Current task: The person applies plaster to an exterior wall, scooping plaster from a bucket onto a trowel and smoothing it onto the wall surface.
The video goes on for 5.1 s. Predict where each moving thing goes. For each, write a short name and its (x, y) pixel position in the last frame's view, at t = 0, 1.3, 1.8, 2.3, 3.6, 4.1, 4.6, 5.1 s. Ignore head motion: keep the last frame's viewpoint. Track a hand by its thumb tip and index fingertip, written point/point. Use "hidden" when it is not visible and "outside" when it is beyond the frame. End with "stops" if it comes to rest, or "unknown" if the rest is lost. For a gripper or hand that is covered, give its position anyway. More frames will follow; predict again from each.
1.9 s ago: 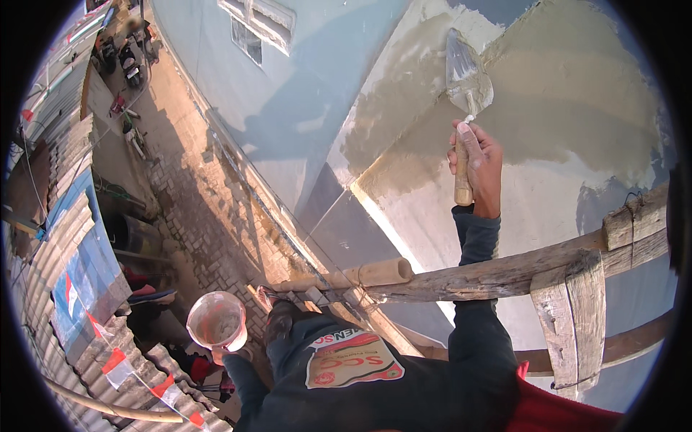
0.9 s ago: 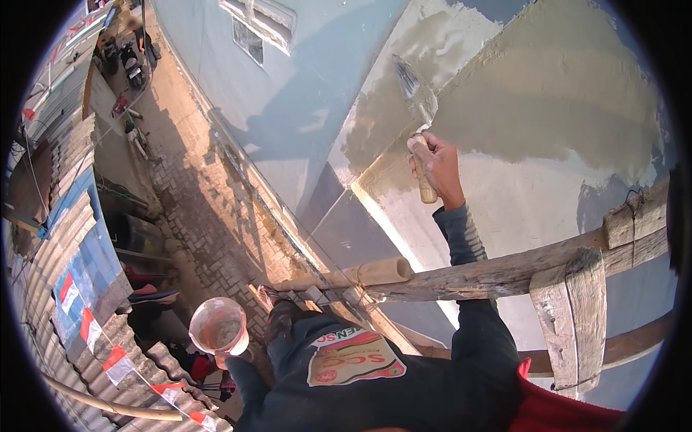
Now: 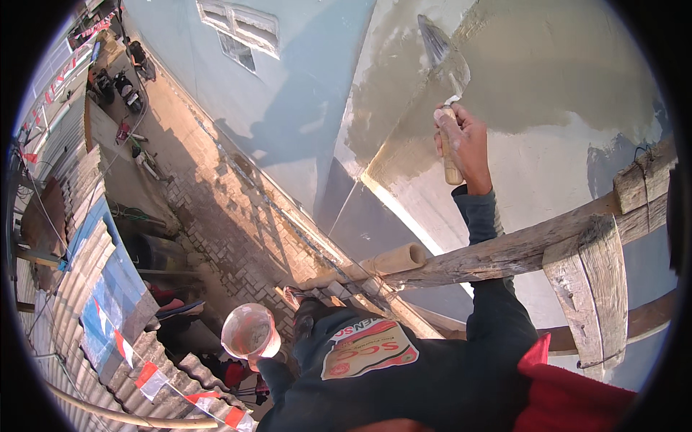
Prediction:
metal trowel with wooden handle: (452, 81) (363, 181) (367, 175) (405, 123) (395, 140) (482, 54) (395, 171) (450, 131)
small pink plaster bucket: (250, 332) (250, 336) (247, 341) (251, 328) (258, 326) (253, 315) (257, 322) (256, 316)
left hand: (254, 353)/(255, 351) (245, 354)/(248, 348) (244, 357)/(246, 351) (244, 346)/(247, 340) (251, 333)/(253, 327) (250, 332)/(251, 326) (252, 340)/(253, 335) (248, 327)/(250, 321)
right hand: (437, 117)/(436, 122) (365, 199)/(370, 196) (372, 192)/(377, 190) (397, 152)/(400, 159) (394, 151)/(396, 160) (480, 86)/(469, 93) (401, 190)/(403, 196) (438, 171)/(435, 168)

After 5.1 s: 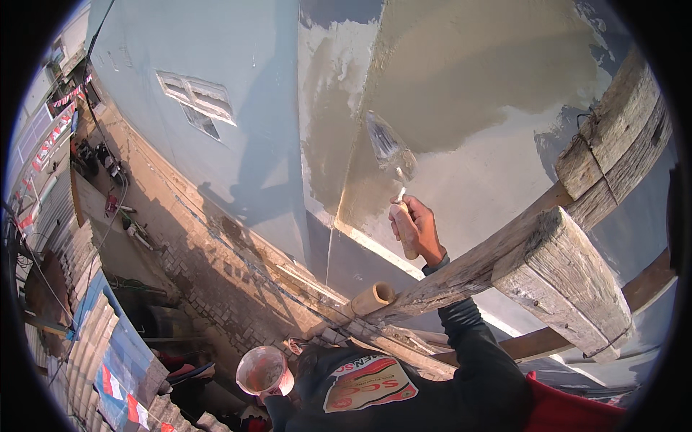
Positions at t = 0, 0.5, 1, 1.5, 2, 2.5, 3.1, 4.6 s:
metal trowel with wooden handle: (397, 165) (397, 96) (369, 181) (355, 210) (350, 228) (365, 231) (364, 183) (348, 233)
small pink plaster bucket: (264, 372) (257, 363) (263, 373) (263, 375) (263, 379) (263, 375) (264, 373) (284, 419)
left hand: (258, 383)/(259, 377) (256, 381)/(257, 375) (263, 392)/(264, 386) (262, 394)/(263, 390) (264, 395)/(266, 393) (266, 393)/(268, 389) (264, 390)/(261, 385) outside
right hand: (393, 207)/(391, 205) (397, 133)/(385, 137) (367, 207)/(360, 210) (353, 227)/(348, 232) (350, 247)/(351, 255) (372, 246)/(377, 244) (371, 214)/(376, 215) (344, 252)/(341, 258)

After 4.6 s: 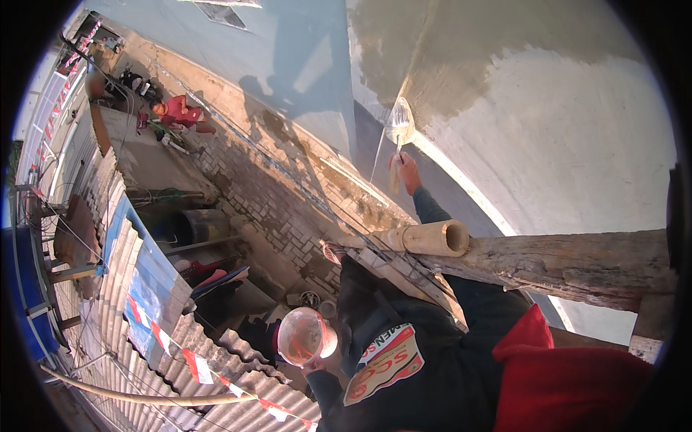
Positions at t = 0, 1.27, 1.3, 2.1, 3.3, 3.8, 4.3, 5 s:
metal trowel with wooden handle: (400, 131) (378, 144) (376, 143) (389, 131) (409, 125) (405, 135) (405, 139) (406, 156)
small pink plaster bucket: (306, 337) (297, 330) (297, 332) (298, 322) (301, 320) (301, 323) (306, 325) (301, 320)
left hand: (304, 360)/(304, 354) (302, 350)/(306, 345) (305, 350)/(307, 346) (309, 341)/(308, 338) (312, 340)/(309, 338) (315, 343)/(315, 338) (306, 346)/(307, 341) (307, 342)/(307, 337)
right hand: (393, 154)/(389, 160) (388, 152)/(384, 156) (388, 151)/(384, 155) (409, 147)/(407, 151) (414, 153)/(420, 148) (407, 155)/(415, 150) (410, 157)/(418, 154) (405, 171)/(404, 183)

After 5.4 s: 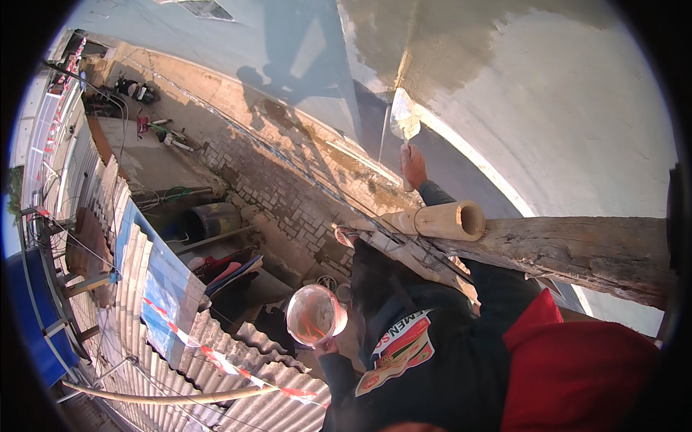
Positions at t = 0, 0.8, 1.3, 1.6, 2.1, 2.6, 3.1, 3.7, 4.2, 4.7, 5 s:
metal trowel with wooden handle: (404, 125) (401, 122) (404, 135) (404, 138) (423, 129) (424, 118) (430, 115) (391, 129) (388, 118) (392, 103) (404, 104)
small pink plaster bucket: (316, 315) (327, 324) (325, 320) (323, 317) (327, 311) (326, 311) (326, 309) (320, 308) (319, 307) (319, 303) (319, 297)
left hand: (316, 338)/(316, 332) (325, 348)/(325, 342) (322, 345)/(323, 340) (321, 342)/(322, 337) (322, 338)/(325, 331) (328, 333)/(326, 330) (328, 330)/(329, 327) (331, 330)/(331, 327) (331, 328)/(328, 326) (331, 325)/(327, 322) (330, 320)/(328, 315)
right hand: (405, 144)/(404, 155) (397, 140)/(399, 147) (399, 152)/(405, 158) (409, 161)/(413, 162) (423, 149)/(428, 142) (431, 142)/(437, 138) (443, 134)/(448, 131) (410, 138)/(402, 146) (397, 123)/(391, 127) (404, 113)/(397, 118) (429, 117)/(420, 128)

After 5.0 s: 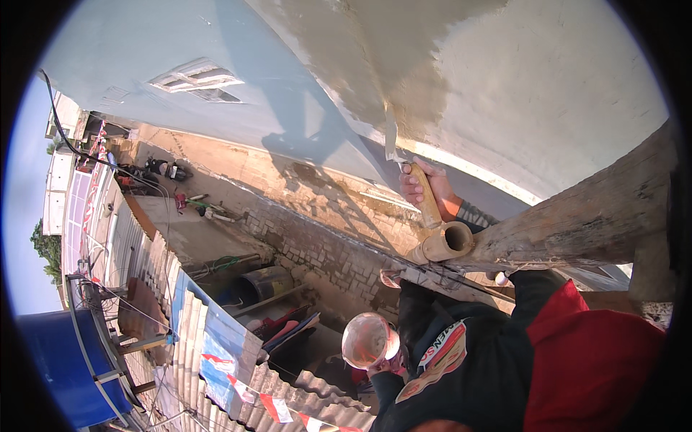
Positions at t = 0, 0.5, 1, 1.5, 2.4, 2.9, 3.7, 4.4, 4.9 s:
metal trowel with wooden handle: (394, 152) (410, 97) (375, 94) (370, 108) (421, 140) (391, 119) (398, 145) (421, 82) (411, 92)
small pink plaster bucket: (370, 341) (353, 329) (339, 324) (353, 347) (314, 311) (283, 294) (303, 336) (318, 328) (323, 329)
left hand: (383, 360)/(381, 356) (350, 342)/(350, 335) (339, 351)/(336, 343) (335, 357)/(336, 350) (292, 337)/(296, 328) (252, 341)/(255, 326) (274, 369)/(278, 360) (285, 360)/(292, 350) (299, 363)/(304, 354)
right hand: (418, 157)/(412, 169) (426, 139)/(430, 141) (388, 123)/(382, 132) (387, 134)/(382, 147) (441, 161)/(446, 166) (410, 144)/(405, 153) (415, 166)/(411, 176) (433, 124)/(437, 116) (431, 130)/(432, 119)

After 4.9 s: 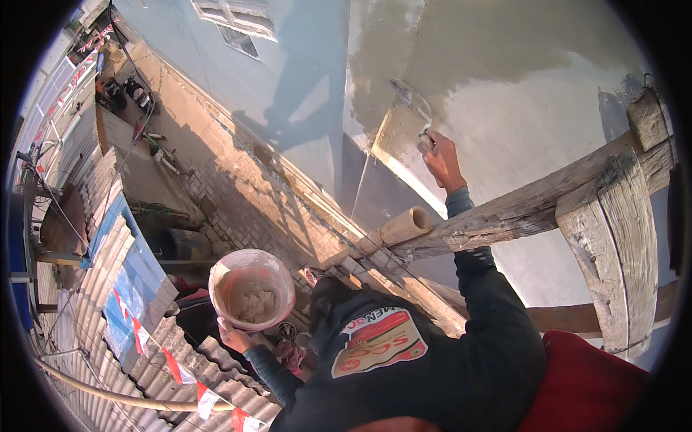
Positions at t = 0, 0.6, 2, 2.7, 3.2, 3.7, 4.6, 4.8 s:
metal trowel with wooden handle: (418, 111) (434, 95) (420, 108) (416, 109) (449, 195) (412, 136) (372, 126) (371, 128)
small pink plaster bucket: (251, 289) (260, 279) (256, 279) (256, 280) (257, 255) (258, 246) (251, 325) (250, 319)
left hand: (218, 317)/(224, 310) (228, 304)/(232, 298) (219, 300)/(225, 293) (220, 305)/(226, 297) (219, 270)/(226, 266) (220, 260)/(227, 255) (225, 348)/(228, 347) (228, 346)/(230, 345)
right hand: (421, 145)/(424, 139) (433, 136)/(436, 131) (425, 139)/(430, 140) (417, 140)/(421, 139) (467, 231)/(465, 235) (419, 171)/(414, 174) (372, 150)/(365, 149) (371, 150)/(364, 150)

